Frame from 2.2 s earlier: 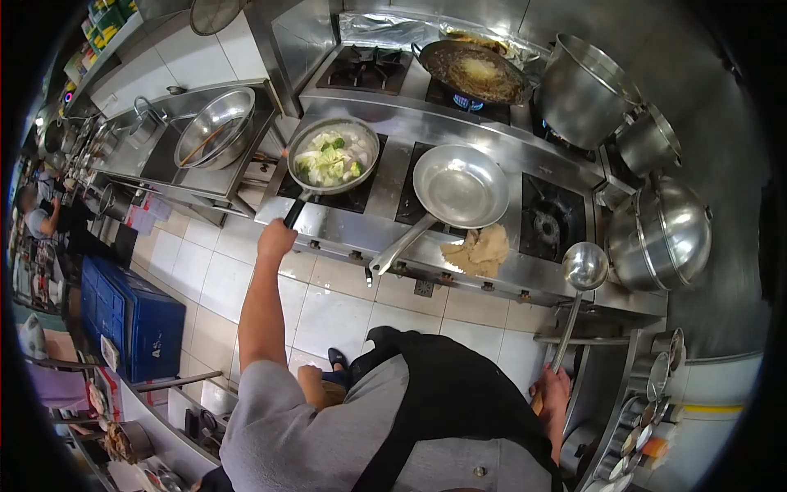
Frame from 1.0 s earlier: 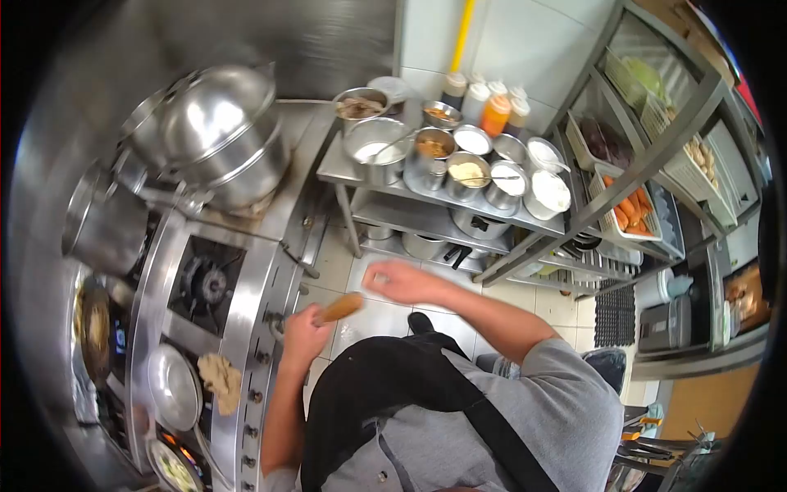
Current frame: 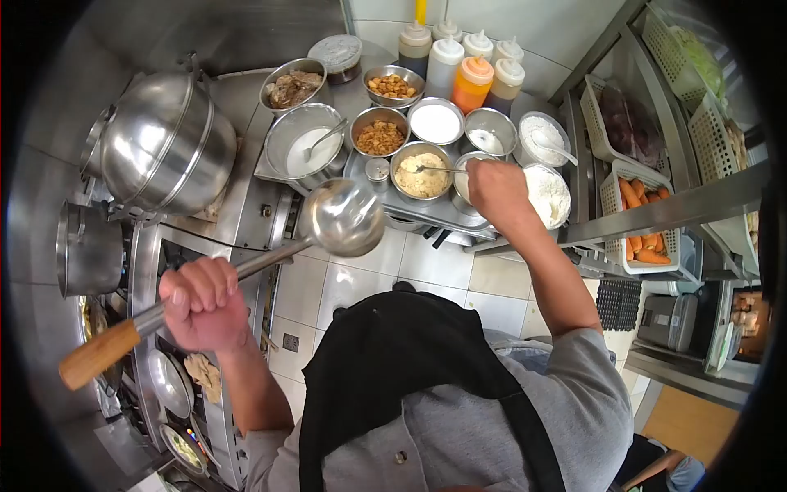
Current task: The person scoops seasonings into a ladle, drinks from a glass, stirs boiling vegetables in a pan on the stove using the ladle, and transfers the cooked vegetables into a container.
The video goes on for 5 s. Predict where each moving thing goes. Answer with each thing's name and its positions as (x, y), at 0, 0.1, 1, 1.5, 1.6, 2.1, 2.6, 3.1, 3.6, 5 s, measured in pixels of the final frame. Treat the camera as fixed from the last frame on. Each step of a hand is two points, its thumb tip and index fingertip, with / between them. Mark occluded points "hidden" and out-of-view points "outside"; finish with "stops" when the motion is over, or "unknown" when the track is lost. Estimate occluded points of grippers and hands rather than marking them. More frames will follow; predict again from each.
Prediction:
steel ladle with wooden handle: (252, 266) (256, 252) (271, 229) (284, 216) (284, 216) (294, 212) (313, 192) (318, 198) (335, 199) (247, 245)
small metal seasoning spoon: (443, 170) (433, 167) (441, 126) (460, 131) (463, 136) (463, 138) (473, 142) (501, 176) (514, 183) hidden
left hand: (175, 291)/(193, 308) (179, 271)/(199, 290) (199, 230)/(216, 257) (205, 215)/(222, 244) (207, 212)/(225, 241) (217, 203)/(234, 237) (241, 175)/(253, 210) (243, 184)/(256, 218) (257, 183)/(270, 219) (188, 244)/(212, 268)
right hand: (477, 181)/(477, 178) (477, 181)/(479, 177) (474, 139)/(477, 136) (487, 141)/(489, 139) (485, 145)/(486, 144) (486, 145)/(486, 146) (497, 150)/(496, 151) (525, 190)/(524, 190) (535, 195)/(538, 193) (517, 200)/(520, 192)

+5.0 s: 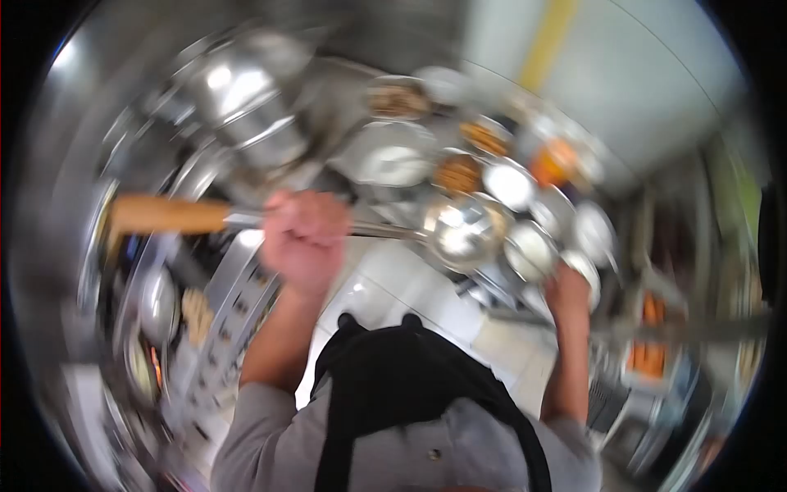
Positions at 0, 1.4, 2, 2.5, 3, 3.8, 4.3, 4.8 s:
steel ladle with wooden handle: (338, 228) (140, 481) (101, 417) (135, 378) hidden hidden (152, 442) (146, 423)
left hand: (285, 202)/(294, 232) outside (140, 424)/(131, 425) (184, 490)/(184, 491) outside unknown
right hand: (552, 280)/(558, 274) (179, 484)/(177, 481) (132, 396)/(137, 398) (143, 355)/(144, 353) (163, 436)/(158, 433) (153, 428)/(144, 423) (148, 410)/(144, 407) (145, 395)/(145, 393)

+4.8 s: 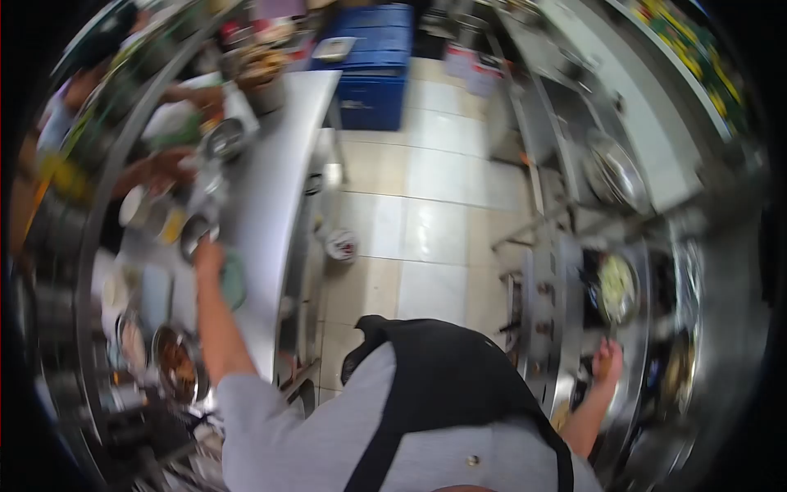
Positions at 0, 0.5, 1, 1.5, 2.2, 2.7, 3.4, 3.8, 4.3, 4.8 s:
steel ladle with wooden handle: (610, 338) (611, 337) hidden hidden hidden (605, 318) stops
clear drinking glass: (165, 159) (165, 159) (231, 152) (226, 182) (237, 310) (397, 293) hidden hidden hidden hidden
small steel bowl with dark food: (198, 236) (183, 278) stops
left hand: (214, 244)/(208, 234) (243, 218)/(221, 210) (256, 158)/(224, 161) (257, 189)/(227, 185) (273, 321)/(236, 290) (405, 329)/(361, 250) outside/(183, 481) outside outside unknown
right hand: (612, 341)/(611, 343) (610, 342)/(608, 343) (606, 322)/(603, 325) (611, 279)/(611, 283) (434, 312)/(437, 306) (487, 338)/(491, 342) (462, 297)/(466, 298) (455, 294)/(459, 294) (460, 299)/(461, 292) (453, 294)/(457, 289)

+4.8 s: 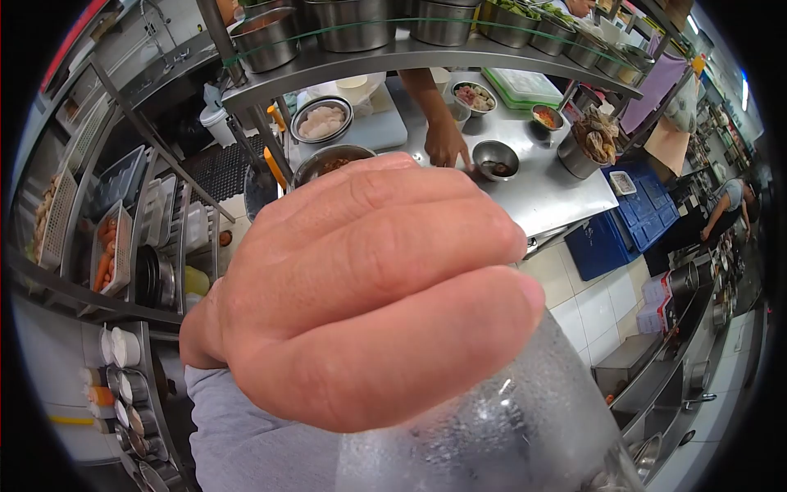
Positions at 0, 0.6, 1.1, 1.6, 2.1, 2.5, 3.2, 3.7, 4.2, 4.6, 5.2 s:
clear drinking glass: (492, 424) (440, 316) (408, 226) (395, 217) hidden hidden hidden hidden hidden hidden hidden
left hand: (515, 367)/(503, 278) (432, 362)/(444, 281) (421, 249)/(402, 220) (396, 245)/(380, 223) (510, 388)/(515, 384) (545, 456)/(545, 455) (548, 426)/(545, 424) (519, 434)/(518, 429) (498, 428)/(500, 422) (501, 437)/(503, 431) (530, 445)/(524, 443)
right hand: (494, 402)/(496, 402) (495, 410)/(496, 411) (491, 419)/(491, 421) (482, 437)/(478, 437) outside outside outside unknown

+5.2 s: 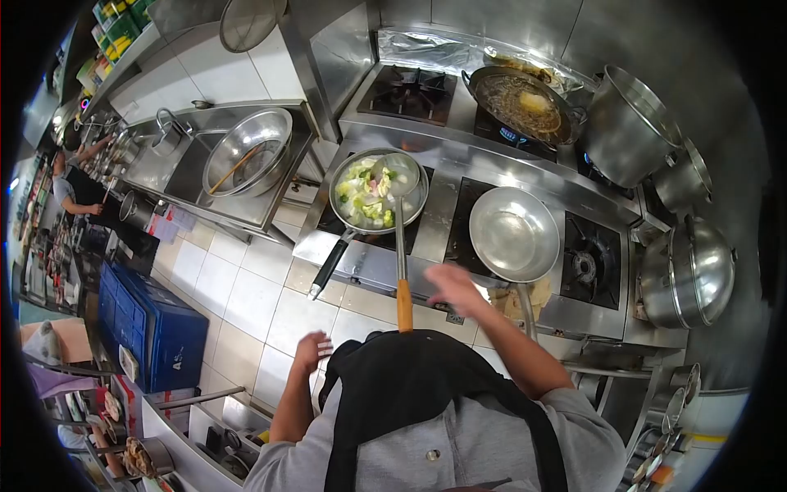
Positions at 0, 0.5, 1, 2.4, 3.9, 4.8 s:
steel ladle with wooden handle: (401, 240) (418, 245) (426, 223) (411, 262) (404, 233) (425, 235)
left hand: (320, 334)/(326, 334) (329, 269)/(335, 275) (329, 270)/(333, 278) (319, 335)/(317, 341) (308, 348)/(307, 354) (311, 345)/(311, 346)
right hand: (431, 268)/(429, 267) (423, 300)/(428, 294) (435, 272)/(440, 260) (434, 326)/(439, 316) (406, 270)/(407, 267) (426, 286)/(433, 280)

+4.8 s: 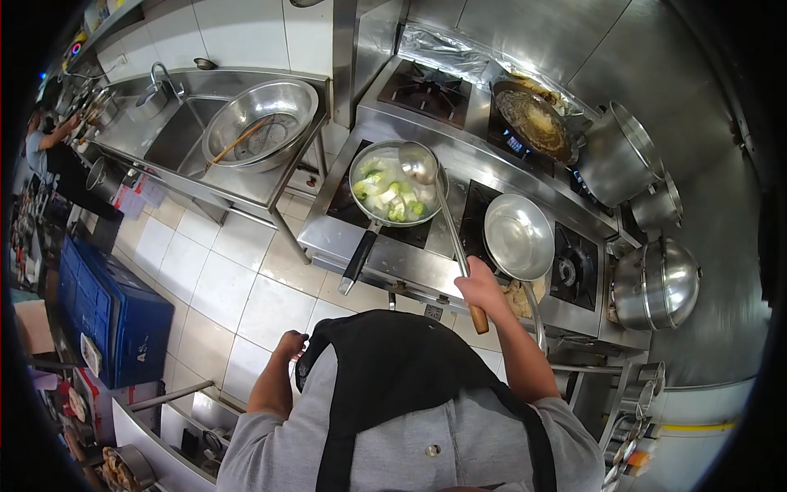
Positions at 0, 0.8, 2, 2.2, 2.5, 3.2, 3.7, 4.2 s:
steel ladle with wooden handle: (451, 231) (443, 240) (436, 231) (446, 231) (445, 230) (548, 283) (610, 330) (609, 298)
left hand: (309, 339)/(306, 339) (304, 338)/(306, 337) (306, 338)/(306, 342) (307, 336)/(307, 339) (310, 329)/(311, 333) (444, 326)/(435, 326) (556, 314)/(555, 319) (536, 324)/(529, 327)
right hand: (460, 280)/(465, 274) (448, 276)/(450, 273) (451, 284)/(456, 277) (459, 276)/(464, 268) (455, 270)/(460, 263) (543, 335)/(537, 324) (602, 372)/(596, 363) (595, 356)/(594, 348)

